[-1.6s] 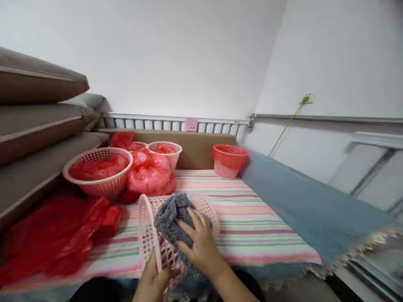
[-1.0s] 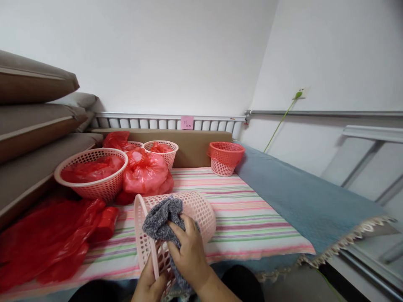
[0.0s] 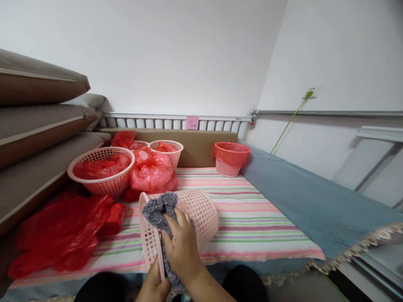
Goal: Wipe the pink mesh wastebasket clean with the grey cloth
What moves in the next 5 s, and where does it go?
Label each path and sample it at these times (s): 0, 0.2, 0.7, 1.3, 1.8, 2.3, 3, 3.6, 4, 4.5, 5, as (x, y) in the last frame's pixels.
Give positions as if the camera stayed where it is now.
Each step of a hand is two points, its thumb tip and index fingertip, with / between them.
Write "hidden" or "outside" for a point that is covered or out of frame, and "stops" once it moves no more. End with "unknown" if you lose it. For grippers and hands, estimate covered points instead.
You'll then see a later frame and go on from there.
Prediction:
grey cloth: (161, 215) (185, 208) (210, 204) (175, 210) (206, 201) (188, 206) (218, 201) (191, 204) (166, 210) (213, 203) (205, 205)
left hand: (177, 269)/(178, 244) (179, 271)/(183, 248) (175, 249)/(169, 224) (178, 252)/(169, 225) (179, 262)/(173, 233) (176, 262)/(174, 234) (176, 272)/(176, 242) (172, 243)/(164, 218) (172, 244)/(163, 219) (174, 255)/(168, 229) (169, 240)/(159, 217)
right hand: (165, 231)/(160, 214) (190, 216)/(187, 205) (210, 207)/(210, 200) (180, 218)/(178, 205) (207, 205)/(206, 198) (190, 215)/(188, 203) (217, 203)/(218, 200) (191, 211)/(190, 200) (168, 224)/(164, 209) (214, 206)/(214, 200) (205, 211)/(204, 202)

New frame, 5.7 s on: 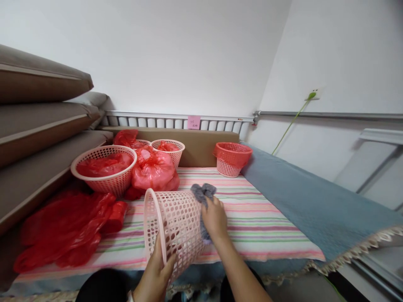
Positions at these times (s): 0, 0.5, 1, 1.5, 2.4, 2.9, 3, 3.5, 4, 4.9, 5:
grey cloth: (204, 199) (201, 201) (173, 206) (213, 201) (168, 208) (214, 202) (212, 201) (162, 211) (213, 200) (164, 216) (167, 214)
left hand: (176, 247)/(165, 222) (173, 252)/(166, 225) (174, 254)/(171, 231) (176, 242)/(164, 216) (177, 244)/(170, 218) (178, 257)/(174, 230) (177, 256)/(172, 229) (179, 264)/(175, 236) (181, 272)/(183, 247) (172, 252)/(160, 227) (172, 251)/(164, 229)
right hand: (204, 205)/(203, 196) (202, 207)/(201, 198) (179, 217)/(176, 202) (213, 205)/(213, 198) (172, 224)/(168, 208) (217, 205)/(217, 199) (212, 206)/(212, 199) (164, 229)/(157, 213) (215, 204)/(214, 197) (166, 237)/(160, 220) (171, 234)/(165, 217)

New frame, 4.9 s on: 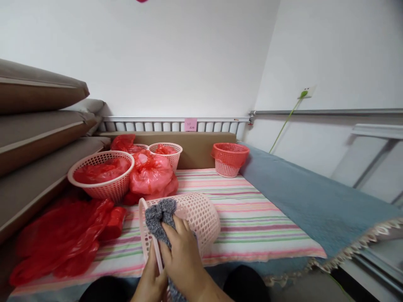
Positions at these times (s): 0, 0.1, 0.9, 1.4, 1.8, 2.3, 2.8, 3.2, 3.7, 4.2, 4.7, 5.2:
pink mesh wastebasket: (177, 234) (177, 234) (174, 236) (175, 234) (176, 233) (175, 235) (173, 232) (175, 229) (174, 226) (172, 230) stops
grey cloth: (161, 220) (164, 218) (196, 207) (182, 208) (216, 204) (199, 206) (174, 213) (218, 207) (163, 220) (212, 202) (195, 207) (176, 208)
left hand: (170, 256)/(159, 231) (170, 255)/(162, 233) (175, 264)/(173, 238) (174, 265)/(175, 241) (176, 265)/(173, 239) (174, 248)/(162, 223) (173, 252)/(168, 230) (177, 263)/(180, 243) (174, 268)/(173, 245) (175, 270)/(179, 251) (177, 249)/(170, 224) (173, 253)/(170, 232)
right hand: (163, 241)/(157, 224) (168, 238)/(162, 221) (196, 214)/(195, 204) (189, 218)/(185, 204) (216, 208)/(217, 202) (198, 216)/(198, 206) (182, 230)/(176, 212) (219, 211)/(219, 206) (167, 244)/(159, 223) (212, 205)/(212, 199) (195, 217)/(193, 206) (184, 223)/(178, 208)

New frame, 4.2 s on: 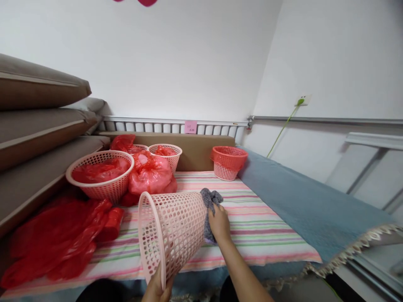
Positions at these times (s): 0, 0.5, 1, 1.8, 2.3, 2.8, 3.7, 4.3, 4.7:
grey cloth: (211, 204) (194, 209) (176, 210) (179, 214) (191, 206) (207, 204) (206, 201) (207, 204) (162, 213)
left hand: (174, 273)/(179, 254) (178, 251)/(170, 226) (173, 255)/(170, 234) (173, 250)/(168, 226) (174, 251)/(168, 228) (170, 240)/(160, 217) (176, 256)/(167, 228) (177, 242)/(165, 218) (175, 247)/(167, 222)
right hand: (211, 208)/(211, 202) (194, 219)/(192, 208) (184, 225)/(178, 210) (183, 229)/(180, 215) (194, 214)/(191, 203) (206, 209)/(206, 202) (206, 205)/(204, 199) (207, 208)/(206, 201) (166, 229)/(160, 215)

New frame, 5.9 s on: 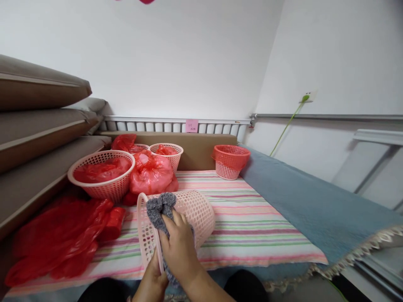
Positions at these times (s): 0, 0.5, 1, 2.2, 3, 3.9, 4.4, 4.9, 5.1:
grey cloth: (161, 213) (210, 199) (204, 204) (212, 202) (166, 212) (182, 204) (188, 204) (210, 203) (209, 204)
left hand: (175, 258)/(171, 233) (177, 265)/(174, 237) (171, 244)/(164, 219) (169, 237)/(162, 213) (171, 245)/(165, 224) (174, 251)/(168, 229) (175, 255)/(171, 232) (174, 234)/(166, 213) (174, 234)/(165, 214)
right hand: (165, 229)/(159, 214) (209, 203)/(208, 198) (204, 211)/(202, 202) (213, 209)/(212, 201) (175, 226)/(167, 212) (185, 215)/(181, 204) (195, 214)/(190, 203) (213, 211)/(210, 202) (211, 211)/(208, 202)

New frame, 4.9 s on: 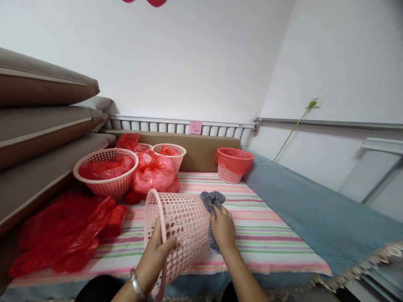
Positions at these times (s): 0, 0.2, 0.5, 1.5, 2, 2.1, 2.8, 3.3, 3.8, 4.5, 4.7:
grey cloth: (212, 206) (211, 207) (174, 208) (214, 207) (168, 210) (173, 210) (210, 207) (168, 211) (213, 205) (167, 209) (184, 205)
left hand: (176, 235)/(167, 214) (175, 235)/(167, 214) (181, 245)/(169, 220) (178, 240)/(168, 215) (183, 249)/(173, 223) (183, 252)/(173, 225) (178, 240)/(169, 216) (183, 251)/(171, 223) (183, 259)/(174, 230) (177, 266)/(174, 235) (177, 264)/(176, 238)
right hand: (215, 214)/(212, 205) (212, 214)/(210, 205) (180, 220)/(175, 208) (216, 214)/(214, 205) (174, 227)/(166, 213) (181, 225)/(174, 210) (212, 214)/(210, 204) (173, 229)/(165, 214) (215, 211)/(213, 203) (172, 226)/(165, 212) (192, 216)/(187, 203)

